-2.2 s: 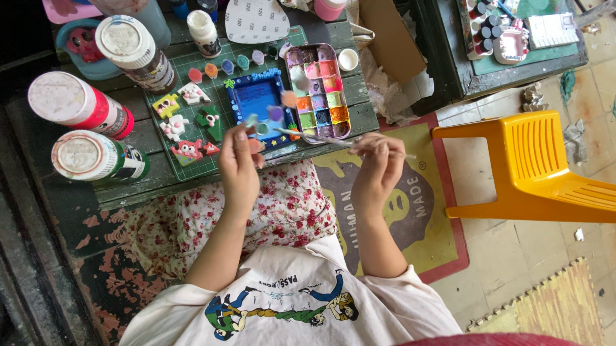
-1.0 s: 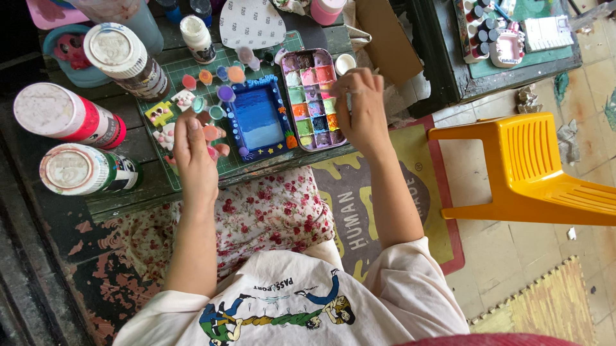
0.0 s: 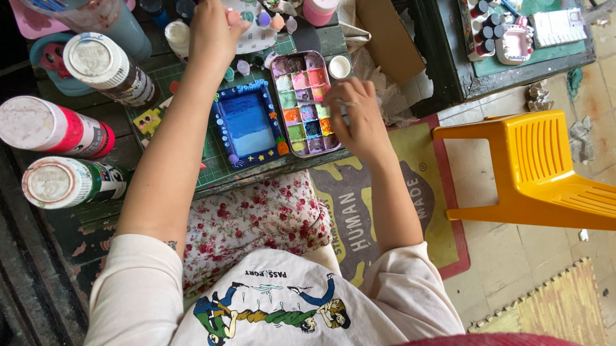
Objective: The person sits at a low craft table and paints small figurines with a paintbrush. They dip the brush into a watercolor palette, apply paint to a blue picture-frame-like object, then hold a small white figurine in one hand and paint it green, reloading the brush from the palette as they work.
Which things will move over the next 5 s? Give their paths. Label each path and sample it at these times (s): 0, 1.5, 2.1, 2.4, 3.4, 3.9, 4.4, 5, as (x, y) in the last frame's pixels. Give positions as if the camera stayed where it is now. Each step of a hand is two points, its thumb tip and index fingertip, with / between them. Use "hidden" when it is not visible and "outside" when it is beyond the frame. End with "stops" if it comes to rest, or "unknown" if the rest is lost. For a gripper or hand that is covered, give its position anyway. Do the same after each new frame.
pale thin paintbrush: (339, 103) (325, 136) (321, 133) stops
left hand: (250, 20)/outside (181, 193)/(171, 174) (177, 195)/(168, 175) (175, 190)/(167, 172) (181, 70)/(170, 44) (200, 59)/(190, 35) (249, 27)/(250, 15) (264, 2)/(268, 2)
right hand: (336, 105)/(331, 100) (340, 163)/(339, 158) (327, 159)/(335, 148) (341, 145)/(356, 134) unknown

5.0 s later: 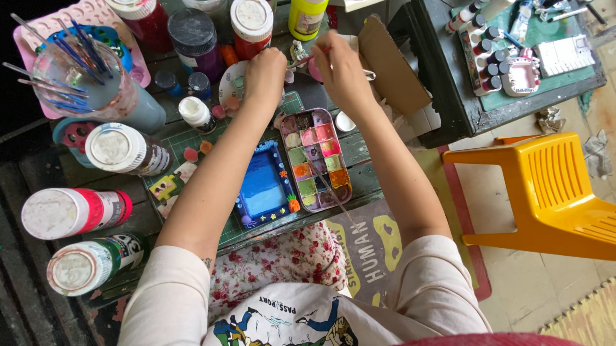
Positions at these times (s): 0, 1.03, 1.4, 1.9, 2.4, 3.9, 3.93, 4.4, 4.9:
red-handled paintbrush: (313, 58) (315, 57) (318, 64) (321, 59) (321, 63) (282, 192) (276, 187) (207, 172) (230, 194)
white figurine with pink spots: (167, 208) (167, 208) (167, 208) (167, 208) (167, 208) (167, 208) (167, 208) (167, 208) (176, 234)
left hand: (273, 64)/(277, 63) (276, 82)/(279, 69) (277, 82)/(280, 71) (276, 82)/(279, 75) (278, 81)/(281, 75) (177, 255)/(178, 246) (180, 257)/(180, 249) (170, 271)/(176, 259) (162, 274)/(175, 249)
right hand: (318, 50)/(322, 50) (322, 49)/(322, 53) (328, 55)/(329, 57) (327, 48)/(336, 55) (329, 54)/(336, 61) (280, 225)/(281, 218) (265, 229)/(271, 220) (175, 219)/(186, 196) (181, 245)/(196, 226)

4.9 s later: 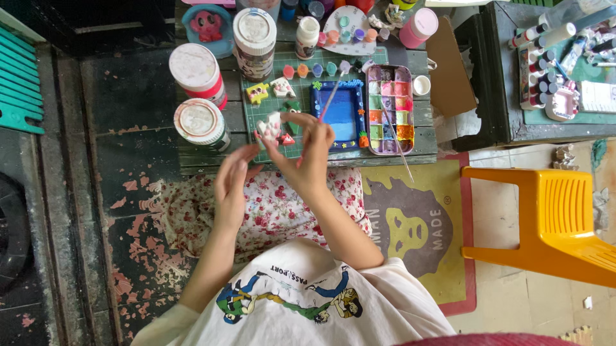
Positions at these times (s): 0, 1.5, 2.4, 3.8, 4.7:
red-handled paintbrush: (327, 106) (409, 124) (413, 122) (411, 232) (406, 242)
white figurine with pink spots: (270, 128) (316, 139) (318, 142) (342, 167) (342, 179)
left hand: (242, 163)/(253, 149) (304, 133)/(330, 124) (306, 136)/(334, 128) (322, 165)/(358, 153) (321, 177)/(357, 162)
right hand: (266, 142)/(293, 123) (406, 125)/(402, 119) (405, 123)/(402, 120) (426, 243)/(425, 236) (418, 253)/(418, 247)

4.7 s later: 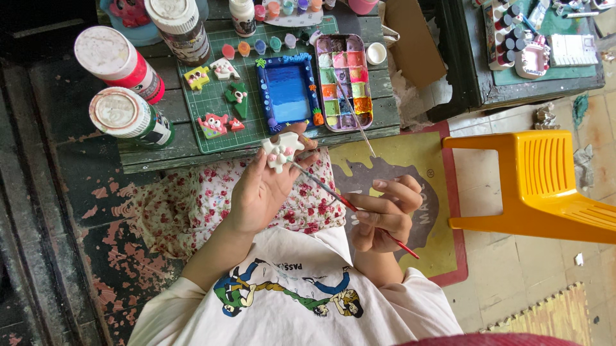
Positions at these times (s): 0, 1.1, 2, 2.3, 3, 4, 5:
red-handled paintbrush: (353, 209) (355, 222) (355, 227) (357, 227) (358, 227) (361, 226) (365, 227)
white figurine with pink spots: (282, 151) (281, 165) (281, 168) (279, 170) stops
left hand: (257, 150)/(296, 131) (256, 166)/(295, 152) (255, 168)/(298, 148) (254, 170)/(292, 156) (255, 171)/(299, 149) (257, 172)/(299, 150) (257, 176)/(294, 155)
right hand: (365, 218)/(367, 213) (369, 231)/(370, 227) (370, 237)/(370, 231) (371, 239)/(372, 232) (373, 237)/(372, 230) (374, 233)/(373, 228) (374, 237)/(377, 229)

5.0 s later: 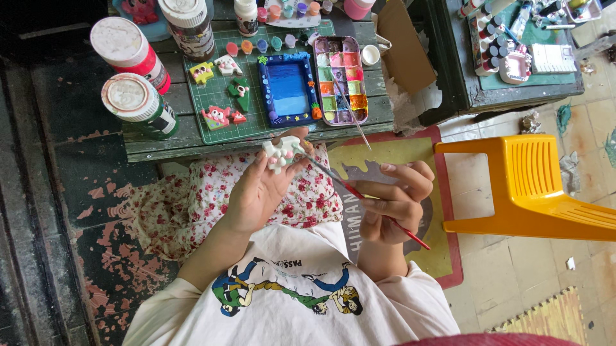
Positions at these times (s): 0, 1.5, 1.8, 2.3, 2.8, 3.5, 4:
red-handled paintbrush: (362, 198) (372, 200) (396, 184) (407, 167) (369, 103) (382, 102) (344, 182)
white figurine with pink spots: (282, 152) (282, 151) (286, 143) (274, 136) (262, 122) (268, 123) (269, 137)
left hand: (259, 153)/(294, 135) (260, 152)/(294, 140) (267, 143)/(294, 128) (273, 146)/(283, 131) (261, 133)/(261, 121) (267, 133)/(264, 126) (269, 149)/(263, 143)
right hand: (371, 205)/(374, 200) (381, 208)/(383, 202) (413, 195)/(411, 188) (425, 177)/(423, 173) (376, 109)/(373, 103) (380, 105)/(375, 100) (360, 188)/(360, 187)

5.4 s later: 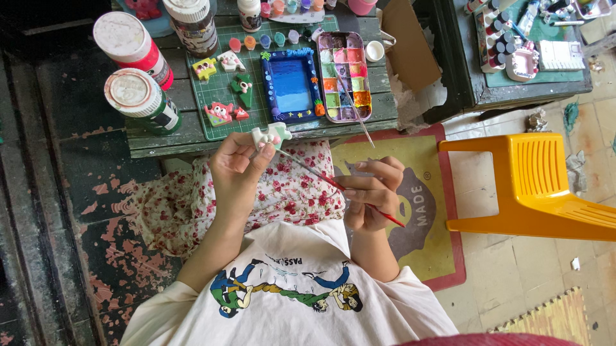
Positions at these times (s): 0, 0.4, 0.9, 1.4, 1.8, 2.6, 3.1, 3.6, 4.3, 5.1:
red-handled paintbrush: (339, 186) (339, 188) (349, 184) (349, 182) (353, 180) (356, 176) (353, 177) (356, 180) (349, 184) (347, 187)
right hand: (357, 193)/(356, 190) (356, 195)/(355, 192) (364, 192)/(363, 190) (366, 188)/(365, 188) (360, 186)/(360, 185) (366, 178)/(365, 181) (365, 176)/(363, 178) (365, 182)/(365, 182) (358, 188)/(359, 186) (353, 191)/(355, 190)

